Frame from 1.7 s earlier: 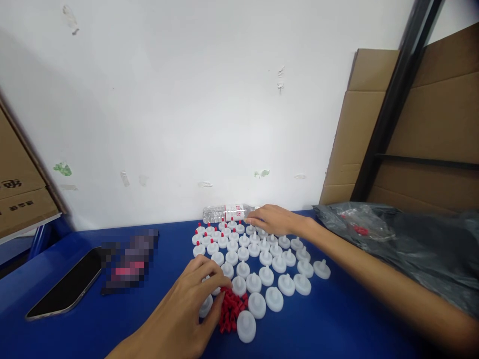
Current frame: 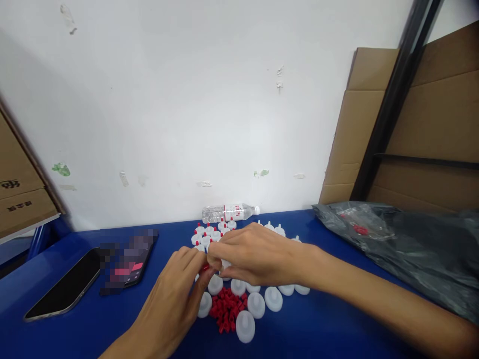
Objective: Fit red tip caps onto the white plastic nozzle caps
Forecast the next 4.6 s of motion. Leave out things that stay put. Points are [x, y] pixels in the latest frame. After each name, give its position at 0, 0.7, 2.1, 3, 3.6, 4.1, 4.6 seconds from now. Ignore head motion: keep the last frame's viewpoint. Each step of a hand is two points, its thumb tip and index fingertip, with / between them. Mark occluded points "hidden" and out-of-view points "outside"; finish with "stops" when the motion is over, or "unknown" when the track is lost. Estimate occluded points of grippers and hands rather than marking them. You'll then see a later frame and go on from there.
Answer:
white plastic nozzle cap: [225, 265] [242, 223] hidden hidden hidden hidden hidden
white plastic nozzle cap: hidden hidden [222, 258] [230, 225] [235, 231] hidden hidden
left hand: [209, 267]/[210, 279] [223, 295]/[228, 307] [214, 272]/[209, 265] [194, 246]/[184, 281] [220, 292]/[232, 294] [183, 278]/[218, 269] [181, 272]/[211, 264]
right hand: [223, 272]/[218, 271] [239, 224]/[244, 231] [224, 272]/[215, 254] [234, 224]/[228, 233] [232, 235]/[242, 241] [225, 220]/[238, 231] [222, 220]/[230, 215]

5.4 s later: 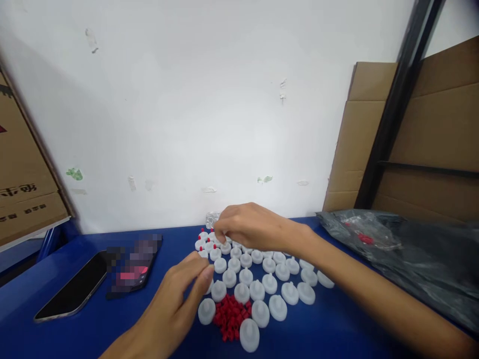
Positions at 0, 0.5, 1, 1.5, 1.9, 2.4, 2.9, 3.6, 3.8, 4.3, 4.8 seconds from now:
white plastic nozzle cap: hidden hidden hidden hidden [233, 232] [220, 257] [223, 234] [234, 236] hidden hidden hidden
left hand: [212, 266]/[203, 297] [231, 296]/[239, 297] [226, 285]/[229, 298] [224, 281]/[226, 297] [215, 270]/[213, 290] [211, 262]/[204, 272] [205, 250]/[195, 283] [230, 301]/[240, 306] [227, 295]/[237, 305] [217, 274]/[221, 285] [206, 260]/[199, 279]
right hand: [234, 231]/[225, 244] [238, 220]/[234, 221] [233, 231]/[231, 223] [232, 231]/[231, 232] [227, 229]/[229, 231] [220, 269]/[209, 254] [228, 233]/[220, 242] [227, 236]/[231, 242] [227, 234]/[235, 242] [224, 237]/[228, 248] [221, 232]/[224, 243]

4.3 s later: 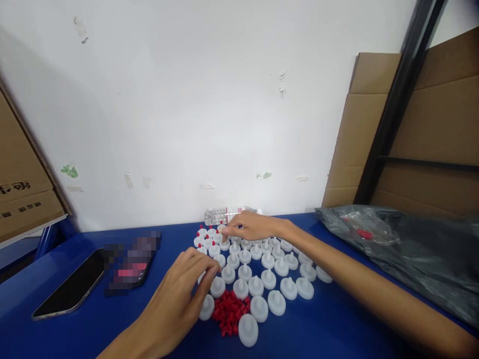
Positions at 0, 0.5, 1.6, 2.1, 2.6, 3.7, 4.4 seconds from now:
white plastic nozzle cap: hidden [228, 232] [214, 253] [224, 224] [226, 238] hidden hidden
left hand: [214, 271]/[219, 282] [203, 257]/[197, 277] [204, 253]/[202, 274] [209, 258]/[196, 285] [227, 297]/[236, 304] [216, 279]/[222, 290] [186, 272]/[203, 238]
right hand: [222, 234]/[226, 245] [218, 229]/[222, 240] [212, 271]/[204, 254] [218, 231]/[215, 228] [222, 243]/[227, 249] [221, 243]/[231, 247] [212, 240]/[215, 242]

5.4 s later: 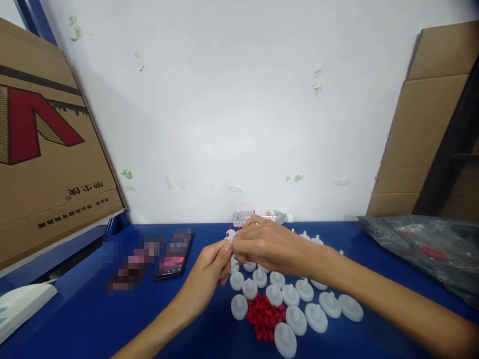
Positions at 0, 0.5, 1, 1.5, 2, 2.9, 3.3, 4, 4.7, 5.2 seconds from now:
white plastic nozzle cap: [235, 245] [245, 252] [255, 226] hidden hidden hidden hidden hidden hidden hidden
white plastic nozzle cap: hidden hidden hidden hidden [247, 250] [245, 246] [242, 250] [252, 232] [262, 232] hidden
left hand: [235, 240]/[231, 265] [238, 255]/[237, 270] [255, 280]/[247, 292] [240, 264]/[249, 265] [225, 247]/[234, 238] [235, 247]/[235, 246] [234, 249]/[227, 267] [242, 260]/[245, 238] [225, 242]/[229, 241] [226, 251]/[236, 247]
right hand: [253, 246]/[245, 266] [240, 265]/[249, 261] [247, 233]/[246, 227] [244, 248]/[255, 258] [245, 246]/[256, 254] [237, 258]/[237, 246] [238, 264]/[242, 255] [245, 245]/[234, 217] [254, 217]/[264, 232] [252, 228]/[264, 241]

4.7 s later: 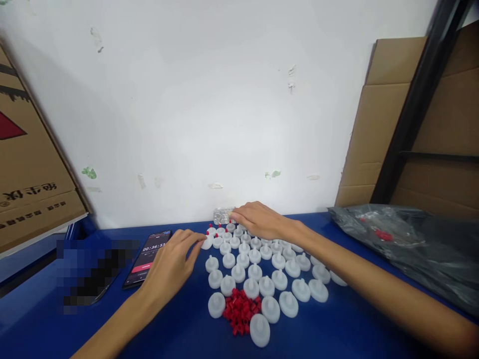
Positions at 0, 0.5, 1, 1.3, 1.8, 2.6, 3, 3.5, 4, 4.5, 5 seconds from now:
white plastic nozzle cap: hidden hidden [225, 234] [226, 234] [224, 247] [245, 212] hidden hidden hidden hidden hidden
white plastic nozzle cap: hidden hidden hidden hidden hidden hidden hidden hidden [231, 228] [218, 214] [218, 237]
left hand: [203, 242]/[207, 241] [205, 251]/[216, 246] [201, 242]/[210, 238] [204, 239]/[207, 237] [211, 247]/[210, 256] [234, 286]/[244, 291] [235, 296]/[252, 304] [233, 303]/[254, 302] [231, 292]/[249, 291] [201, 246]/[211, 240] [210, 249]/[206, 253]
right hand: [231, 215]/[242, 229] [230, 226]/[243, 237] [222, 231]/[230, 240] [218, 248]/[218, 238] [216, 259]/[222, 252] [237, 208]/[240, 211] [220, 233]/[225, 233] [227, 227]/[225, 221] [228, 230]/[226, 225] [214, 216]/[226, 214] [220, 255]/[215, 242]

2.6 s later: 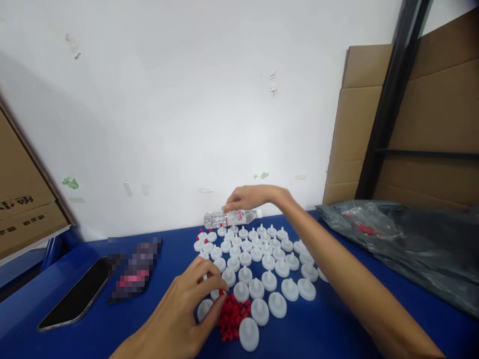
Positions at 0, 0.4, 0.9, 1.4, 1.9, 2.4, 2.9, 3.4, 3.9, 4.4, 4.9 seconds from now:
white plastic nozzle cap: hidden hidden hidden [221, 232] [205, 219] [202, 245] [203, 242] [220, 222] hidden hidden hidden
left hand: [220, 293]/[230, 297] [222, 303]/[238, 309] [220, 310]/[241, 307] [217, 299]/[236, 296] [187, 254]/[197, 248] [196, 256]/[192, 261] [191, 248]/[190, 275] [212, 299]/[220, 306] [216, 313]/[234, 314] [192, 260]/[201, 268] [190, 246]/[190, 245]
right hand: [224, 213]/[228, 216] [208, 239]/[215, 238] [217, 232]/[215, 226] [218, 235]/[216, 229] [201, 222]/[214, 220] [205, 262]/[199, 250] [208, 253]/[205, 250] [215, 226]/[217, 224] [211, 231]/[212, 228] [205, 248]/[205, 249] [194, 240]/[198, 241]

